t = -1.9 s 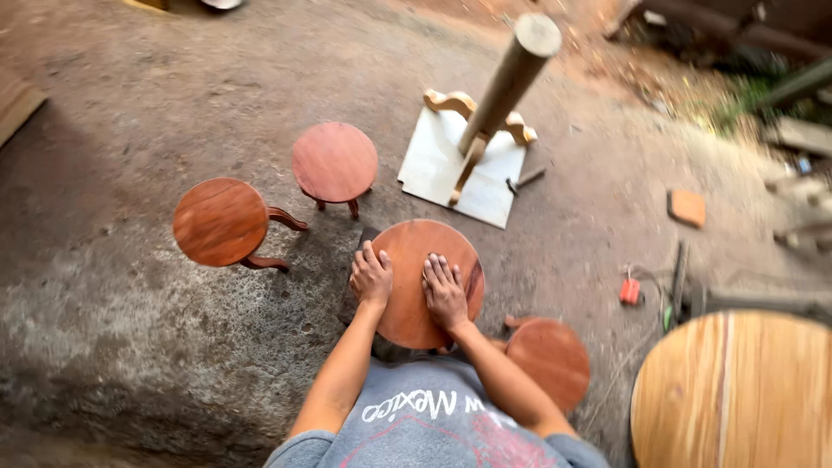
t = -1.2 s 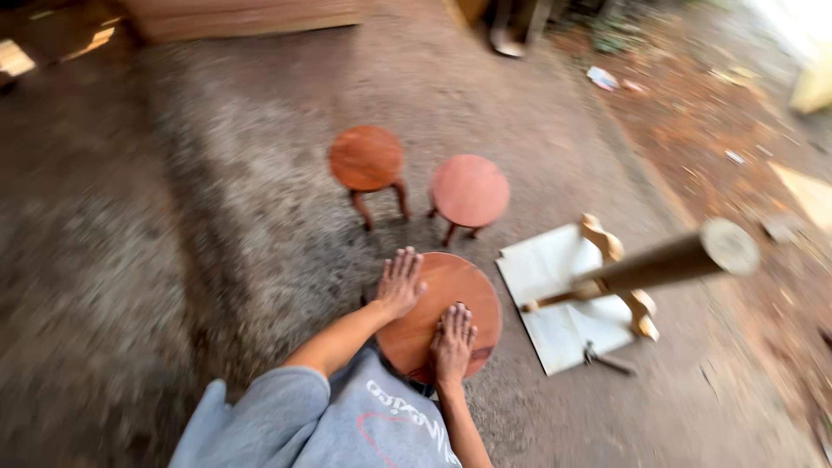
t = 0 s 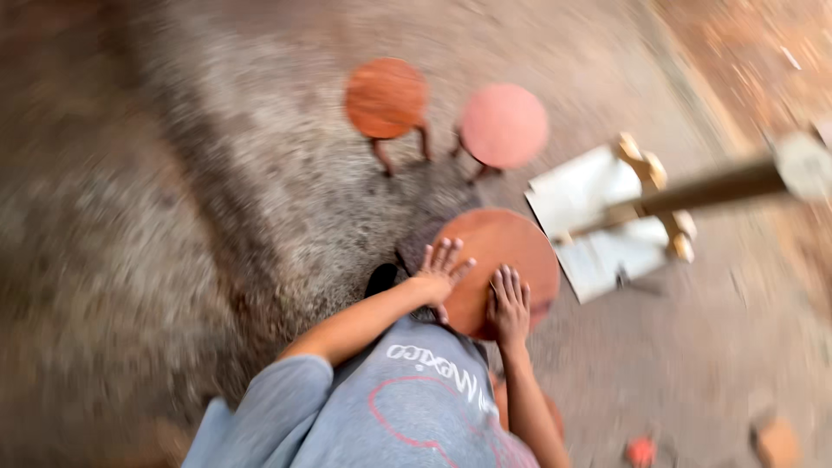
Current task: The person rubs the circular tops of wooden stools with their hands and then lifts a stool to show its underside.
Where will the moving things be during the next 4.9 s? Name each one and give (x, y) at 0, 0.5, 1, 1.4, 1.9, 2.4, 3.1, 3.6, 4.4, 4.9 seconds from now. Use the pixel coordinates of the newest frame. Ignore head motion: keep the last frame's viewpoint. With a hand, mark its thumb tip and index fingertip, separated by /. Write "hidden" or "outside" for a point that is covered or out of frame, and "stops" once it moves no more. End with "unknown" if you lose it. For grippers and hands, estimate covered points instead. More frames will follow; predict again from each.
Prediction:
small piece of sandpaper: (513, 279) (514, 281) (521, 283) (530, 288) (534, 290) (533, 288) (534, 279) (530, 282) (534, 280) hidden
left hand: (446, 321)/(470, 256) (440, 306)/(478, 269) (441, 298)/(482, 268) (445, 292)/(486, 266) (445, 295)/(484, 263) (449, 301)/(488, 263) (449, 294)/(491, 259) (468, 272)/(510, 243) (458, 258)/(524, 231) (461, 261)/(525, 234)
right hand: (492, 288)/(499, 269) (489, 287)/(508, 276) (497, 286)/(516, 276) (507, 290)/(526, 280) (508, 291)/(526, 281) (512, 290)/(530, 280) (510, 281)/(528, 271) (507, 281)/(529, 275) (513, 278)/(533, 279) (506, 276)/(526, 275)

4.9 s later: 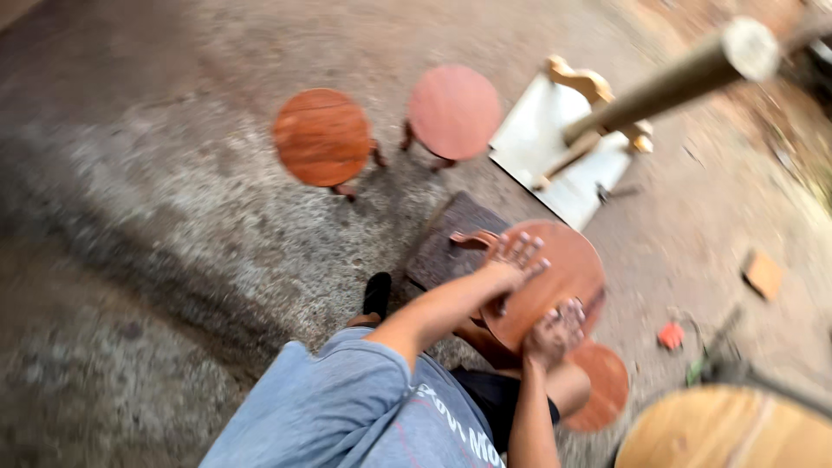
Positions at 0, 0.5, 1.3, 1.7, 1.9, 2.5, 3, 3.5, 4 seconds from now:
left hand: (501, 314)/(549, 260) (496, 325)/(545, 273) (532, 299)/(541, 259) (534, 262)/(523, 227) (535, 261)/(525, 226) (537, 267)/(528, 232) (542, 263)/(533, 228) stops
right hand: (553, 311)/(569, 299) (525, 311)/(544, 298) (561, 318)/(580, 305) (559, 318)/(579, 307) (564, 317)/(583, 304) (566, 322)/(585, 309) (569, 318)/(590, 306) stops

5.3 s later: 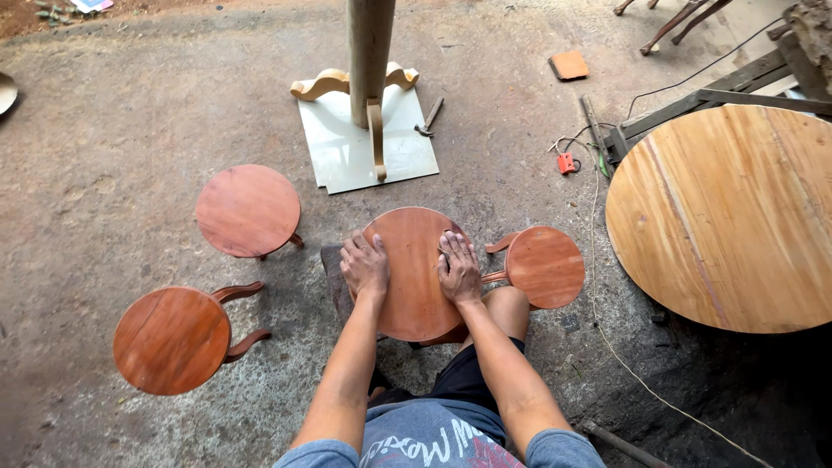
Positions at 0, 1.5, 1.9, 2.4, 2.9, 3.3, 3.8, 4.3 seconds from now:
round reddish wooden stool with a dark streak: (413, 273) (413, 273) (413, 273) (413, 273) (427, 264) (430, 269) (414, 283) (417, 288)
small piece of sandpaper: hidden hidden hidden hidden hidden (513, 241) (487, 258) (497, 271)
left hand: (377, 237)/(356, 235) (376, 235)/(358, 232) (381, 241)/(361, 236) (405, 264)/(377, 258) (405, 296)/(388, 298) (403, 299)/(380, 293) (381, 301)/(355, 286) (368, 292)/(355, 282)
right hand: (442, 257)/(444, 237) (444, 256)/(446, 234) (448, 261)/(449, 239) (472, 252)/(471, 230) (496, 226)/(490, 219) (503, 236)/(495, 248) (475, 250)/(472, 253) (481, 268)/(479, 272)

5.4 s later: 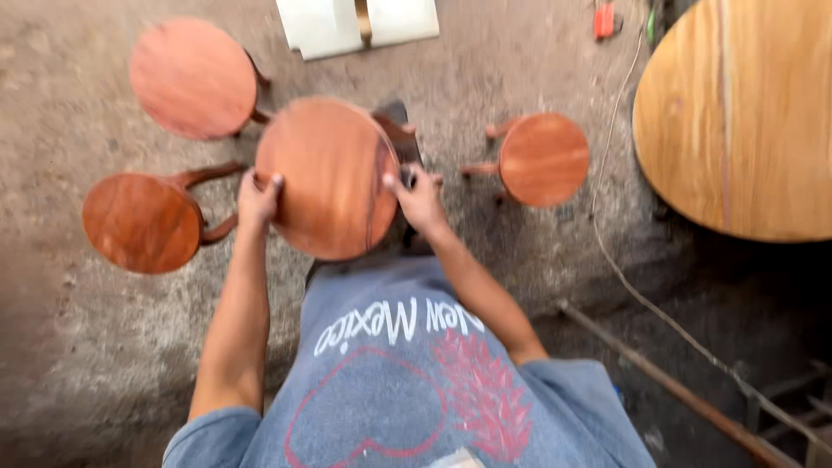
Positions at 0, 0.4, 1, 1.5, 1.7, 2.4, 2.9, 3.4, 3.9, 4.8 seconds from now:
round reddish wooden stool with a dark streak: (328, 177) (327, 186) (319, 202) (323, 209) (318, 212) (352, 196) (368, 176) (366, 183) (353, 194) (353, 188)
small piece of sandpaper: (408, 178) (411, 172) (404, 224) (409, 233) (403, 235) (455, 208) (475, 176) hidden hidden hidden
left hand: (282, 177)/(263, 169) (285, 194)/(271, 188) (285, 191)/(271, 171) (338, 185)/(306, 146) (382, 169)/(379, 163) (446, 155)/(441, 163) (472, 141)/(463, 149) (457, 149)/(445, 156) (440, 151)/(432, 157) (442, 157)/(433, 163)
right hand: (386, 180)/(395, 174) (388, 177)/(397, 172) (383, 233)/(399, 215) (389, 242)/(399, 223) (398, 243)/(397, 226) (458, 208)/(454, 205) (473, 175)/(467, 173) (492, 170)/(492, 165) (456, 187)/(452, 187) (490, 176)/(490, 180)

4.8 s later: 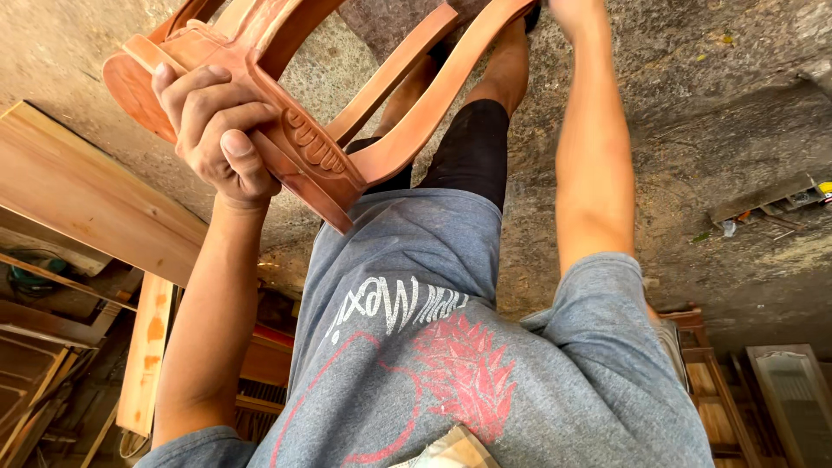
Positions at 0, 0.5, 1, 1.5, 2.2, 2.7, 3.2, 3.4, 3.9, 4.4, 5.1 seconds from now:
round reddish wooden stool with a dark streak: (286, 117) (321, 115) (329, 115) (337, 108) (341, 108) (348, 110) (342, 113) (343, 115) (334, 116) (331, 110) (329, 122)
small piece of sandpaper: hidden (548, 21) (512, 30) (487, 67) (438, 138) (445, 137) (474, 113) (466, 106) (411, 132) (419, 140) (409, 137)
left hand: (234, 132)/(273, 115) (273, 107)/(304, 93) (286, 83)/(310, 80) (302, 55)/(317, 52) (296, 60)/(314, 52) (320, 42)/(330, 45) (303, 52)/(320, 51) (303, 56)/(318, 50) (291, 53)/(311, 50) (289, 54)/(308, 43) (283, 53)/(302, 49)
right hand: outside (541, 4)/outside (507, 28)/(485, 21) (454, 162)/(452, 127) (441, 182)/(448, 147) (445, 178)/(443, 142) (466, 165)/(462, 135) (451, 153)/(449, 123) (431, 155)/(416, 126) (435, 150)/(437, 121) (409, 177)/(403, 146)

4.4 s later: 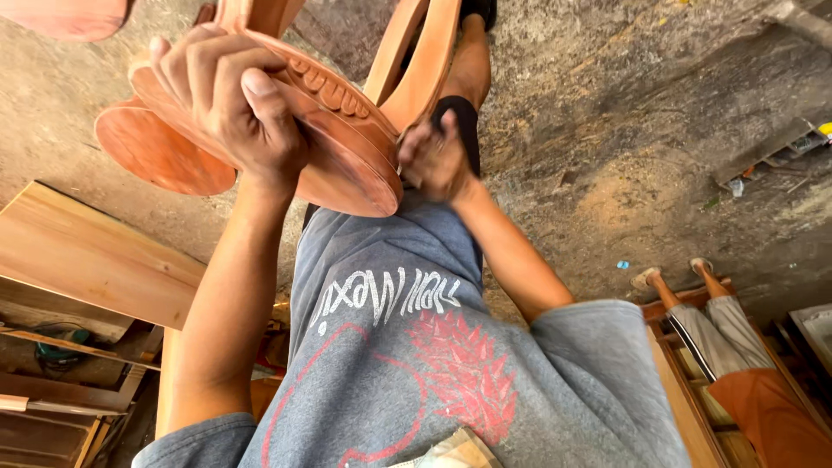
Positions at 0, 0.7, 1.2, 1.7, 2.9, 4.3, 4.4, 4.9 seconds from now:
round reddish wooden stool with a dark streak: (306, 117) (306, 129) (296, 135) (291, 143) (247, 182) (320, 81) (313, 83) (318, 74)
small piece of sandpaper: (404, 140) (392, 138) (383, 140) (370, 162) (322, 170) outside outside hidden
left hand: (256, 69)/(275, 59) (251, 70)/(271, 66) (240, 83)/(264, 78) (243, 83)/(267, 78) (226, 102)/(177, 56) (294, 149)/(284, 160) (296, 149)/(286, 162) (300, 140)/(286, 154)
right hand: (422, 148)/(418, 118) (400, 176)/(387, 147) (394, 184)/(381, 159) (393, 200)/(389, 163) (322, 187)/(308, 144) outside outside outside

